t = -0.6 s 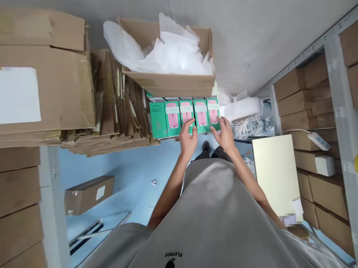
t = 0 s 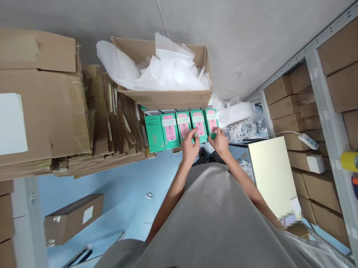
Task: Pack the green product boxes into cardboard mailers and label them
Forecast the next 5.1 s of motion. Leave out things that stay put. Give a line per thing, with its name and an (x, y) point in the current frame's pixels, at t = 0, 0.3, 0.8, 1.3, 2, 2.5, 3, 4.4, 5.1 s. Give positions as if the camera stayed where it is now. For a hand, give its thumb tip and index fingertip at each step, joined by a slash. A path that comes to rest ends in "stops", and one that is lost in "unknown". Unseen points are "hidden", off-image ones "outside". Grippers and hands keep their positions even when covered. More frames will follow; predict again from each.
green product box with pink mouse picture: (212, 123) (216, 123) (272, 144) (317, 179) (334, 189) (322, 179) (327, 176) (328, 173) (326, 175)
left hand: (197, 135)/(199, 129) (206, 133)/(206, 129) (264, 153)/(260, 149) (310, 191)/(300, 175) (319, 182)/(306, 177) (328, 187)/(333, 171) (338, 187)/(330, 170) (314, 181)/(311, 162) (315, 179)/(304, 166)
right hand: (210, 137)/(214, 130) (216, 135)/(221, 130) (270, 159)/(269, 157) (316, 192)/(316, 187) (357, 197)/(353, 193) (326, 183)/(310, 179) (321, 184)/(314, 176) (323, 174)/(336, 180) (332, 184)/(327, 176)

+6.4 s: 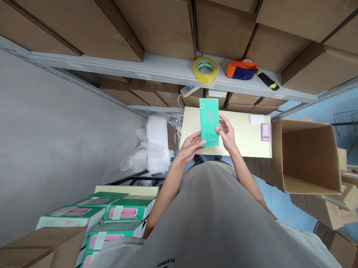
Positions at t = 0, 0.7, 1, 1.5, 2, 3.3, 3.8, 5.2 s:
green product box with pink mouse picture: (209, 122) (211, 123) (210, 125) (209, 121) (212, 125) (214, 121) (208, 132) (212, 129)
left hand: (207, 141)/(206, 133) (206, 139)/(203, 134) (206, 142)/(203, 132) (212, 139)/(201, 129) (208, 139)/(206, 133) (204, 131)/(200, 130) (194, 119)/(203, 126) (212, 121)/(207, 116)
right hand: (214, 127)/(214, 113) (213, 124)/(217, 110) (213, 126)/(213, 112) (205, 126)/(216, 110) (215, 125)/(216, 113) (219, 115)/(224, 105) (208, 147)/(208, 138) (221, 134)/(217, 136)

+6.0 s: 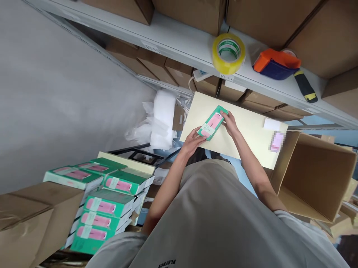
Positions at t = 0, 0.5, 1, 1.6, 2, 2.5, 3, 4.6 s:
green product box with pink mouse picture: (213, 123) (197, 112) (197, 110) stops
brown cardboard mailer box: hidden hidden hidden outside outside outside outside (230, 131)
left hand: (207, 137)/(202, 128) (196, 122)/(193, 118) (192, 120)/(190, 116) (93, 207)/(110, 196) outside outside outside (209, 129)/(214, 127)
right hand: (220, 110)/(222, 113) (200, 102)/(201, 100) (199, 101)/(201, 95) (119, 157)/(119, 150) outside outside outside (246, 145)/(245, 140)

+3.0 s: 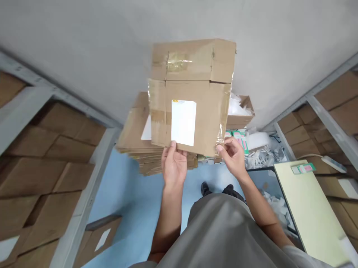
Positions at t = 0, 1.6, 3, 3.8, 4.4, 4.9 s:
brown cardboard mailer box: (191, 97) (323, 199) (328, 203) (339, 205) (333, 202) (331, 202)
left hand: (173, 141)/(175, 139) (313, 181)/(312, 183) (329, 193)/(324, 189) (334, 199)/(331, 193) (328, 190)/(318, 185) (324, 190)/(317, 185)
right hand: (216, 146)/(221, 149) (337, 221)/(329, 219) (337, 214)/(332, 212) (341, 218)/(349, 222) (338, 214)/(338, 216) (337, 213)/(334, 215)

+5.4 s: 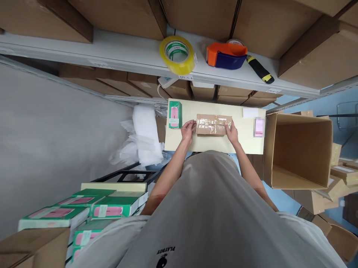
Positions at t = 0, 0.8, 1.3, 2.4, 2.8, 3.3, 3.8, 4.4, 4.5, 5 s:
brown cardboard mailer box: (213, 125) (212, 126) (210, 131) (210, 130) (206, 141) stops
orange and blue tape dispenser: (227, 54) (227, 54) (227, 54) (227, 54) (223, 57) (225, 73) (218, 106) (209, 118) (210, 117) (215, 119)
right hand: (225, 123)/(228, 117) (225, 123)/(227, 116) (223, 130)/(220, 129) (223, 122)/(229, 113) (225, 65)/(230, 52) (226, 85)/(227, 81) (221, 115)/(219, 109) (210, 127)/(214, 117) (209, 126)/(215, 118) (216, 127)/(218, 122)

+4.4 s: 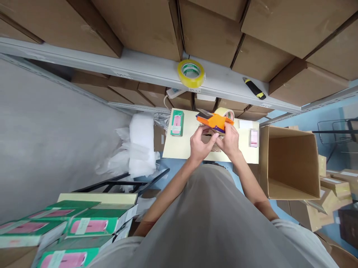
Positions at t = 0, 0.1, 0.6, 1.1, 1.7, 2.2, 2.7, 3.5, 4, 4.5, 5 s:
brown cardboard mailer box: (213, 144) (213, 144) (213, 144) (213, 144) (213, 144) (213, 144) (213, 144) (214, 128) (226, 128) (230, 129) (234, 126)
orange and blue tape dispenser: (216, 121) (216, 121) (219, 124) (222, 129) (221, 141) (219, 137) (215, 134) (216, 135) (248, 135) (234, 136) (239, 124)
left hand: (217, 133)/(211, 128) (216, 133)/(211, 130) (199, 123)/(196, 111) (203, 128)/(203, 126) (193, 134)/(193, 135) (194, 133)/(191, 134) (193, 134)/(191, 135) (209, 146)/(207, 124) (207, 145)/(206, 126) (208, 146)/(206, 126) (219, 141)/(217, 118)
right hand: (214, 131)/(218, 123) (214, 130)/(218, 124) (219, 132)/(220, 128) (221, 135)/(220, 132) (221, 150)/(225, 144) (218, 138)/(224, 140) (213, 135)/(219, 137) (211, 136)/(218, 136) (242, 137)/(251, 140) (232, 138)/(236, 138) (239, 126)/(243, 129)

